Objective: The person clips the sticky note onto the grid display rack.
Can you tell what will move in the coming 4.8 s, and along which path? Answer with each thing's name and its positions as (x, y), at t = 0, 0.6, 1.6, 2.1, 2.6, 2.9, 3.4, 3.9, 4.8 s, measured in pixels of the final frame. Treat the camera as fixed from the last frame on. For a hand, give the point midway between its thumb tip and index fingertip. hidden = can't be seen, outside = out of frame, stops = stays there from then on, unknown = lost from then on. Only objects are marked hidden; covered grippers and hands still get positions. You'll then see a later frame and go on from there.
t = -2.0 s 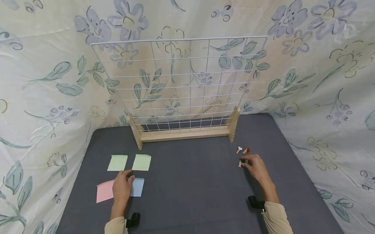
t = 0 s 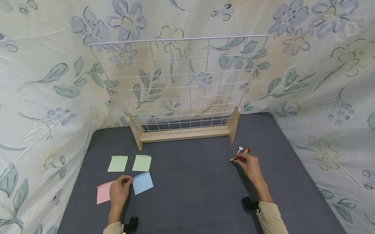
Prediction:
blue sticky note: (142, 183) (144, 181) (150, 170) (151, 166) (152, 163) (150, 160) (152, 154) (150, 146) (152, 137)
wooden clip with dark green heart: (233, 159) (231, 156) (222, 147) (215, 145) (208, 141) (203, 138) (200, 134) (195, 130) (188, 117)
left hand: (131, 180) (133, 179) (141, 168) (143, 163) (144, 158) (143, 155) (144, 148) (142, 140) (143, 130)
right hand: (236, 159) (234, 154) (222, 146) (215, 143) (207, 140) (203, 137) (199, 133) (195, 127) (188, 115)

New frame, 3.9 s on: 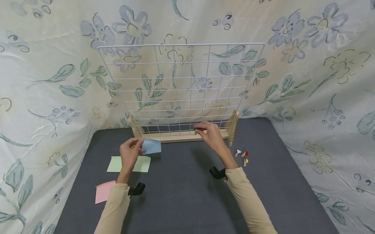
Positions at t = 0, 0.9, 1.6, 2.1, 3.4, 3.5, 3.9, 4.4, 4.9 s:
blue sticky note: (151, 146) (153, 138) (151, 131) (148, 123) (144, 96) (144, 96) (143, 91) (139, 80) (134, 71)
wooden clip with dark green heart: (196, 131) (189, 118) (184, 108) (182, 103) (159, 83) (158, 82) (156, 77) (149, 66) (138, 48)
left hand: (143, 141) (145, 131) (141, 125) (139, 116) (131, 87) (132, 86) (132, 80) (126, 69) (120, 60)
right hand: (196, 129) (188, 117) (183, 106) (182, 100) (158, 80) (157, 79) (154, 72) (147, 61) (137, 41)

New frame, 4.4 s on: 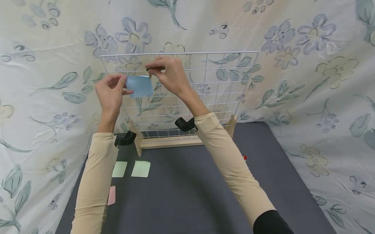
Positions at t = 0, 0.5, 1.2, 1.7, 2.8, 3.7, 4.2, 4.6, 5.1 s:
blue sticky note: (139, 86) (134, 78) (133, 73) (135, 71) (135, 69) (133, 70) stops
wooden clip with dark green heart: (149, 73) (138, 56) (130, 50) (126, 50) stops
left hand: (127, 76) (121, 67) (121, 59) (121, 59) (120, 56) (120, 64) (124, 75) (127, 84) (129, 100)
right hand: (148, 68) (138, 50) (128, 44) (123, 43) (124, 46) (138, 54) (148, 72) (157, 82) (171, 94)

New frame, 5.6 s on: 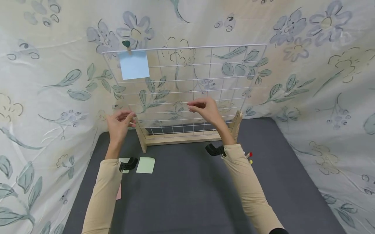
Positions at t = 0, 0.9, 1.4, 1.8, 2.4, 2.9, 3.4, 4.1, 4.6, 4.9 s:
light green sticky note: (146, 165) (146, 165) (146, 165) (146, 165) (148, 164) (150, 164) (151, 163) (154, 163) (157, 161) (159, 156)
wooden clip with yellow heart: (251, 162) (251, 162) (251, 162) (251, 162) (248, 161) (245, 161) (245, 162) (239, 161) (228, 156) (222, 151)
left hand: (134, 112) (133, 142) (138, 157) (138, 160) (141, 160) (141, 162) (141, 162) (144, 161) (147, 159) (148, 155)
right hand: (189, 105) (210, 131) (229, 143) (251, 154) (252, 162) (248, 161) (247, 161) (240, 159) (228, 156) (223, 150)

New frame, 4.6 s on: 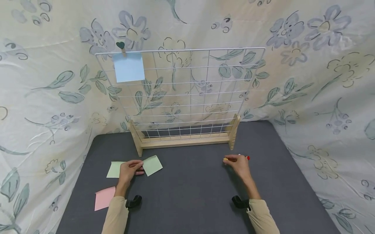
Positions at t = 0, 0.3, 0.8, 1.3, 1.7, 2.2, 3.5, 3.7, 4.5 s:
light green sticky note: (152, 166) (154, 160) (155, 156) (160, 144) (163, 141) (166, 137) (170, 123) (170, 121) (172, 106)
wooden clip with yellow heart: (226, 161) (220, 156) (214, 144) (209, 136) (206, 131) (203, 126) (197, 111) (197, 110) (195, 99)
left hand: (142, 163) (144, 158) (148, 150) (152, 139) (155, 136) (157, 131) (161, 116) (161, 113) (163, 97)
right hand: (226, 159) (220, 154) (215, 142) (209, 133) (206, 128) (204, 124) (198, 108) (198, 107) (196, 94)

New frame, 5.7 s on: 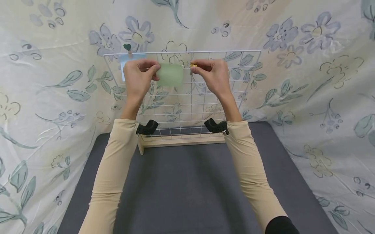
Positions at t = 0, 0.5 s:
wooden clip with yellow heart: (192, 69) (183, 52)
left hand: (160, 64) (157, 57)
right hand: (192, 64) (182, 49)

